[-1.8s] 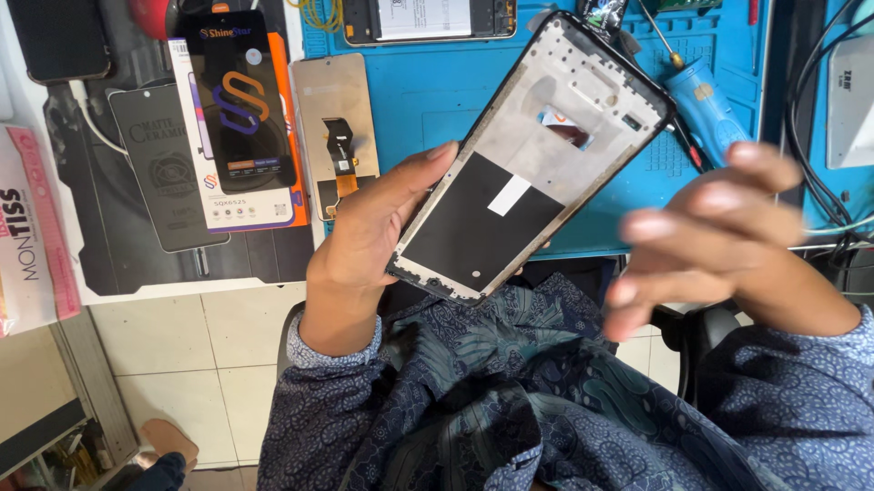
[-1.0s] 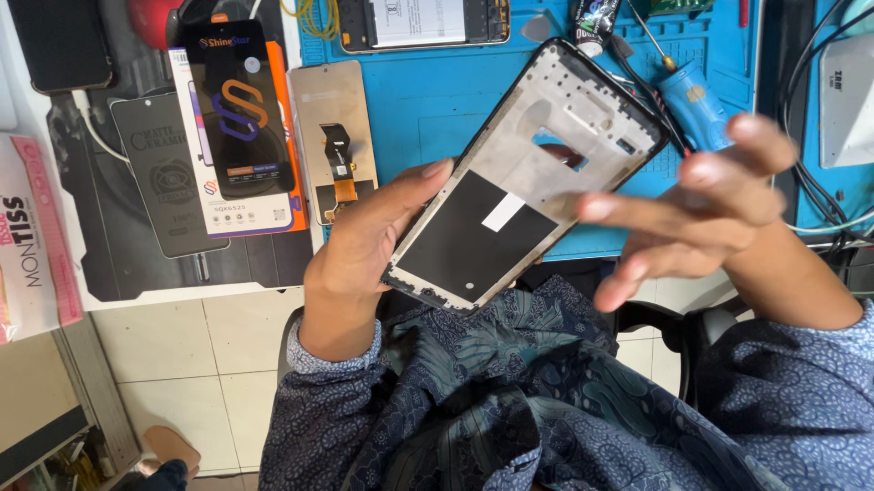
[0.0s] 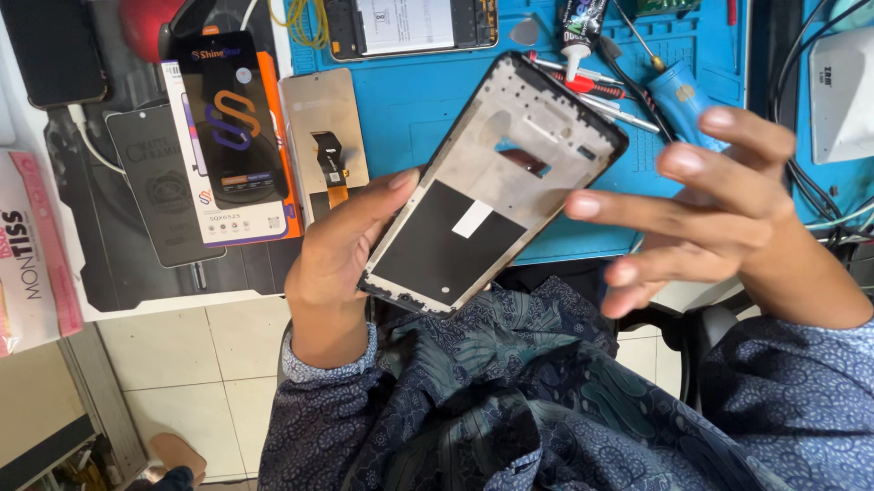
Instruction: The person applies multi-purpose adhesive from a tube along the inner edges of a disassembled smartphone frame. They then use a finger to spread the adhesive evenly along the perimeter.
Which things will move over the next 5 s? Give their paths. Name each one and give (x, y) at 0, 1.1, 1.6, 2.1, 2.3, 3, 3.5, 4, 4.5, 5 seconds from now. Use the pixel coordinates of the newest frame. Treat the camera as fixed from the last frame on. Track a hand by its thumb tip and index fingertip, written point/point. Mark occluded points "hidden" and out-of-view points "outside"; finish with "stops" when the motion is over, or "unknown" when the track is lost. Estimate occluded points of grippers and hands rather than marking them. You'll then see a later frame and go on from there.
smartphone frame with black and silver inner plate: (492, 188) (530, 230) (534, 132) (479, 110) (481, 108) (469, 107) (465, 109) (464, 108) (461, 113) (470, 114)
left hand: (380, 216)/(407, 186) (476, 189)/(522, 187) (416, 263)/(510, 24) (330, 207)/(474, 28) (332, 194)/(480, 52) (307, 176)/(467, 50) (296, 164)/(466, 63) (306, 164)/(472, 67) (295, 156)/(466, 75) (294, 139)/(479, 59)
right hand: (627, 310)/(619, 251) (606, 255)/(764, 118) (548, 223)/outside (557, 310)/(655, 299) (557, 311)/(629, 308) (586, 332)/(654, 312) (624, 329)/(702, 277) (603, 368)/(655, 307) (597, 348)/(643, 309) (619, 344)/(671, 299)

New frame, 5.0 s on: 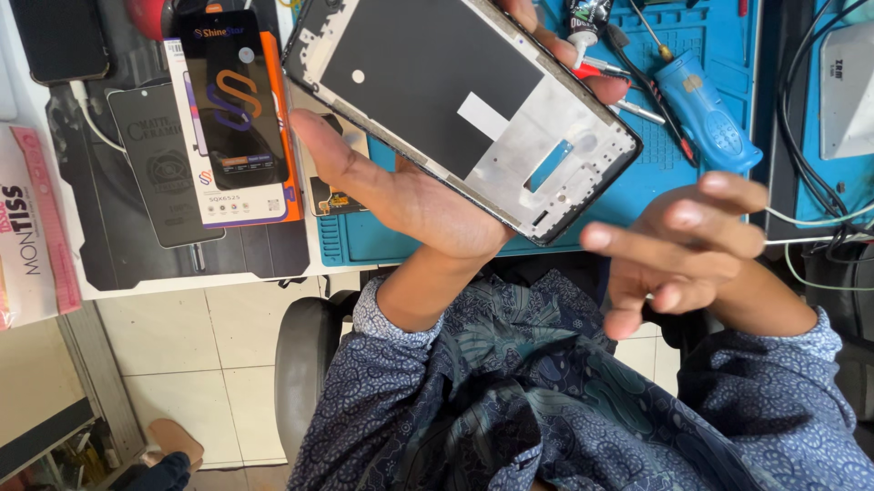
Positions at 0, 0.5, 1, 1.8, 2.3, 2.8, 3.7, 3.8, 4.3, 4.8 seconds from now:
smartphone frame with black and silver inner plate: (464, 98) (461, 103) (460, 102) (459, 104) (458, 106) (480, 89) (510, 68) (512, 74) (464, 64) (537, 82)
left hand: (287, 123)/(472, 39) (286, 124)/outside (278, 109)/(480, 27) (277, 114)/(482, 15) (280, 95)/(486, 41) (331, 59)/(517, 41) (368, 46)/(551, 31) (362, 50)/(553, 44) (322, 62)/(505, 11) (429, 13)/(593, 34)
right hand: (614, 336)/(667, 288) (626, 349)/(675, 298) (644, 339)/(676, 287) (606, 333)/(609, 267) (647, 303)/(678, 231) (657, 311)/(694, 245) (648, 316)/(742, 254) (637, 314)/(730, 249) (556, 340)/(582, 296) (591, 334)/(652, 323)

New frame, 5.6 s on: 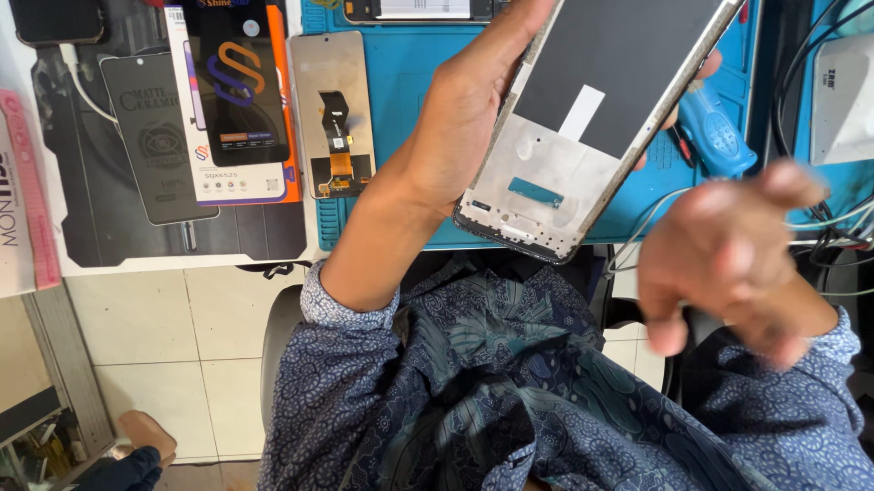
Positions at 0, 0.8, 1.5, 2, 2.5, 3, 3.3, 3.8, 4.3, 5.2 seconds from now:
smartphone frame with black and silver inner plate: (593, 93) (582, 111) (579, 124) (561, 122) (548, 128) (536, 134) (537, 138) (544, 143) (544, 157) (545, 176)
left hand: outside/(658, 24) outside/(643, 21) (535, 13)/(639, 34) (509, 24)/(613, 48) (493, 37)/(590, 61) (475, 54)/(533, 62) (479, 63)/(528, 67) (484, 67)/(536, 74) (485, 96)/(511, 82) (494, 107)/(530, 107)
right hand: (655, 338)/(766, 347) (612, 343)/(686, 363) (675, 313)/(833, 337) (653, 316)/(787, 310) (645, 296)/(776, 272) (618, 289)/(730, 240) (641, 283)/(791, 251) (612, 334)/(669, 314) (635, 327)/(728, 314) (652, 344)/(725, 340)

